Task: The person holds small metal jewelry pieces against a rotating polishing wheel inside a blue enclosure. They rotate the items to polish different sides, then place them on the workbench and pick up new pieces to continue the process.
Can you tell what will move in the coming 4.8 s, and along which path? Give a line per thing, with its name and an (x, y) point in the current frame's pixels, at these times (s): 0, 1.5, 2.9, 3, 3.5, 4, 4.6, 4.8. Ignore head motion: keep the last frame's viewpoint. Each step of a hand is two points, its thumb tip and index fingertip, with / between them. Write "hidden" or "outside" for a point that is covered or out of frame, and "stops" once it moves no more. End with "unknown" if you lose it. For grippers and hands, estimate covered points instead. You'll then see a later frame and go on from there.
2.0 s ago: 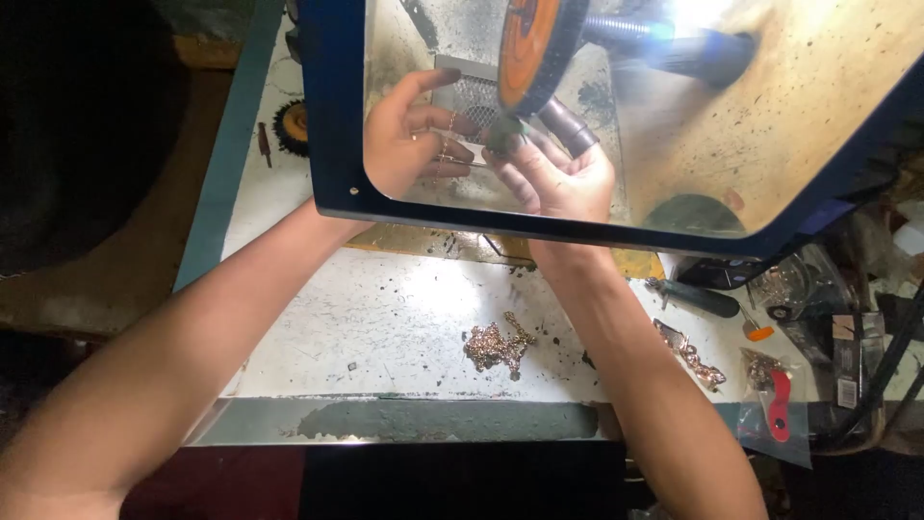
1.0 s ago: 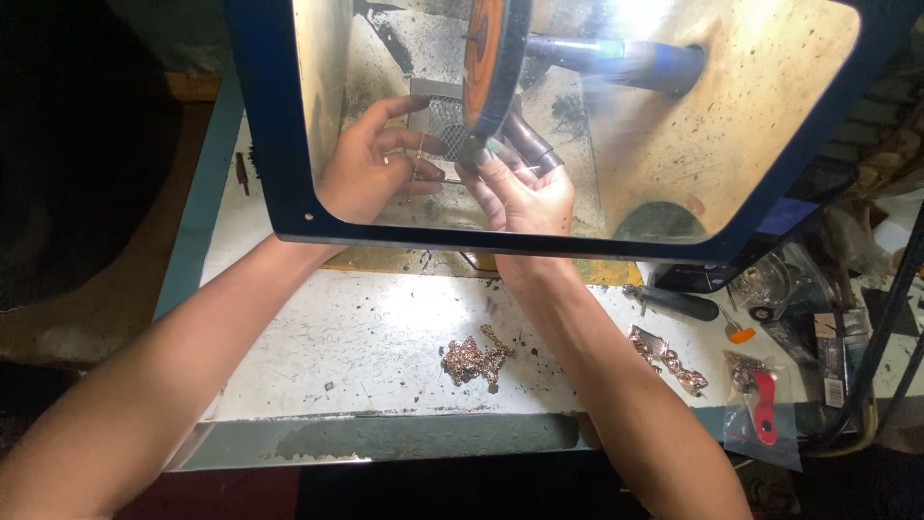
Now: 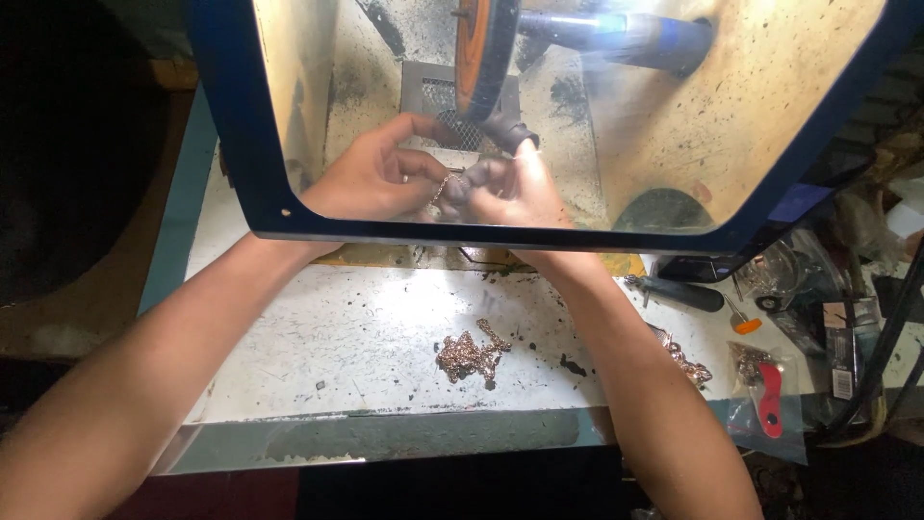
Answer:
thin gold chain bracelet: (440, 186) (454, 166) (473, 138) (469, 137) (472, 129) (471, 131) (455, 136) (436, 138)
left hand: (426, 190)/(453, 133) (435, 163)/(444, 136) (454, 140)/(465, 117) (453, 138)/(463, 118) (454, 143)/(467, 120) (455, 143)/(462, 114) (429, 124)/(442, 106) (424, 109)/(432, 94)
right hand: (460, 197)/(470, 132) (478, 160)/(466, 152) (471, 152)/(466, 149) (469, 147)/(462, 140) (468, 137)/(462, 133) (470, 134)/(466, 131) (457, 157)/(451, 157) (447, 171)/(442, 163)

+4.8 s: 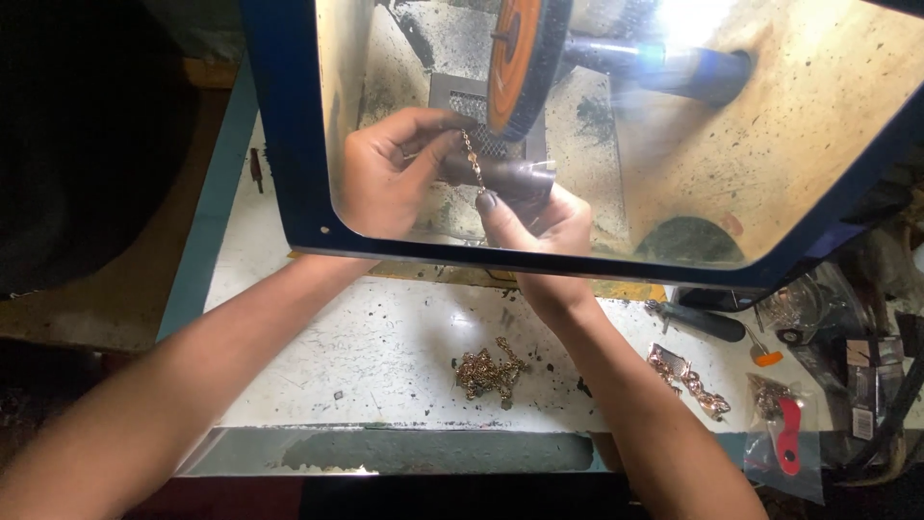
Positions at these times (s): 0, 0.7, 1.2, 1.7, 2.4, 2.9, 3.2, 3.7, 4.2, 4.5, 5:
thin gold chain bracelet: (472, 159) (474, 158) (510, 156) (507, 157) (506, 154) (501, 147) (493, 160) (502, 161) (504, 152) (507, 150) (513, 153)
left hand: (462, 130)/(470, 115) (454, 122)/(473, 120) (476, 159)/(493, 145) (479, 160)/(496, 148) (481, 158)/(496, 149) (478, 157)/(492, 147) (472, 149)/(479, 139) (488, 175)/(501, 152) (491, 170)/(499, 155) (494, 165)/(502, 147) (484, 170)/(499, 147)
right hand: (480, 192)/(476, 183) (485, 187)/(472, 161) (508, 162)/(503, 158) (504, 157)/(498, 161) (504, 161)/(498, 164) (501, 147)/(492, 160) (491, 170)/(481, 184) (501, 170)/(490, 180) (504, 149)/(496, 171) (508, 148)/(502, 170) (513, 147)/(508, 170)

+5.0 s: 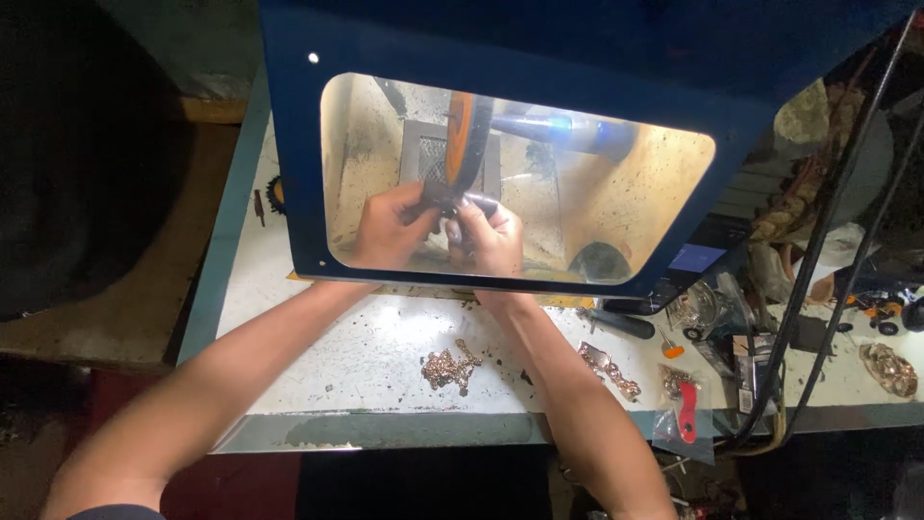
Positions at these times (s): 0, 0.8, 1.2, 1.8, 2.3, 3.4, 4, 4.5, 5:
left hand: (441, 208)/(452, 191) (424, 184)/(429, 183) (435, 194)/(449, 186) (437, 197)/(454, 185) (434, 187)/(447, 183) (433, 205)/(452, 201) (436, 203)/(449, 209) (439, 203)/(455, 202) (440, 198)/(453, 189)

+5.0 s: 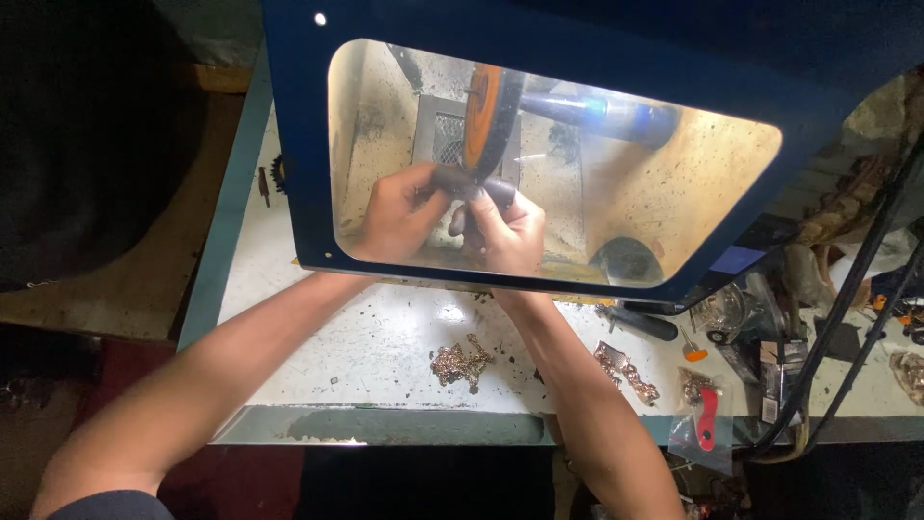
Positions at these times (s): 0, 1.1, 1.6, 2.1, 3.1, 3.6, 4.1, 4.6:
left hand: (458, 183)/(473, 173) (460, 183)/(485, 182) (461, 182)/(483, 187) (457, 177)/(478, 193) (462, 178)/(477, 203) (461, 177)/(478, 199) (461, 178)/(476, 207) (466, 176)/(484, 198)

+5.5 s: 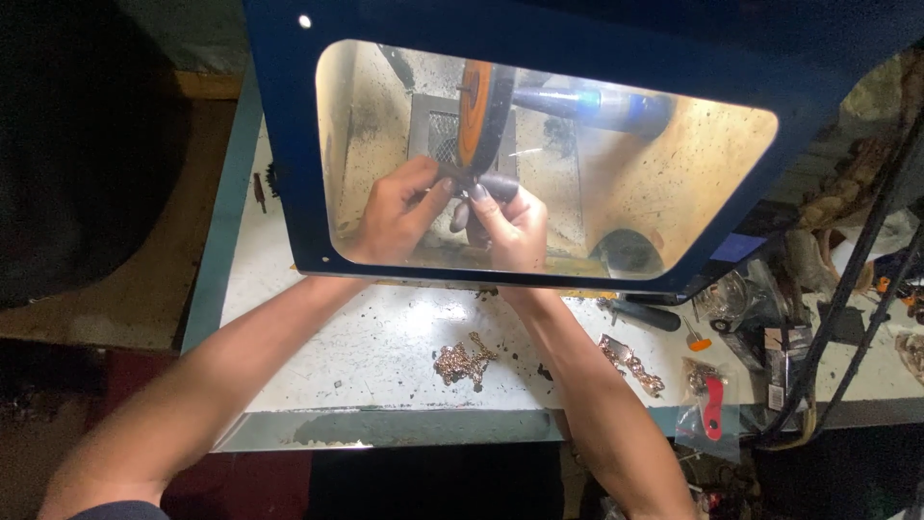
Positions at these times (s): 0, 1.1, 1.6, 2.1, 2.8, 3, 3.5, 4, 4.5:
right hand: (475, 186)/(460, 180) (473, 187)/(460, 182) (475, 187)/(463, 186) (474, 187)/(460, 185) (474, 184)/(464, 188) (475, 185)/(463, 186) (475, 185)/(465, 184) (480, 180)/(464, 193) (476, 179)/(469, 199)

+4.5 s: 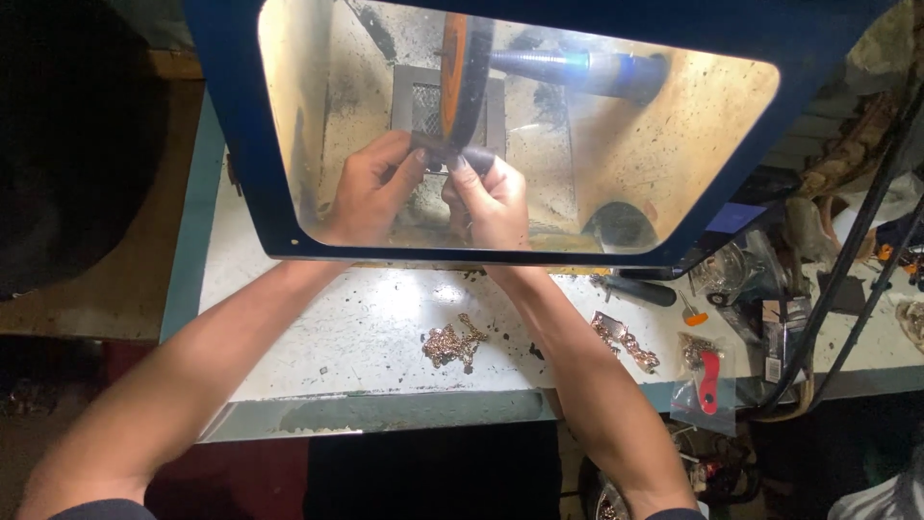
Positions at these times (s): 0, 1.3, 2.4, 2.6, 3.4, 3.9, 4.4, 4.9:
left hand: (425, 144)/(448, 155) (432, 139)/(437, 180) (433, 134)/(445, 171) (430, 137)/(445, 169) (427, 149)/(444, 169) (425, 146)/(437, 162) (423, 145)/(435, 165) (372, 150)/(410, 156)
right hand: (454, 151)/(448, 173) (457, 155)/(449, 173) (454, 163)/(447, 178) (452, 159)/(439, 175) (450, 160)/(434, 172) (451, 155)/(447, 167) (447, 153)/(444, 166) (446, 237)/(428, 231)

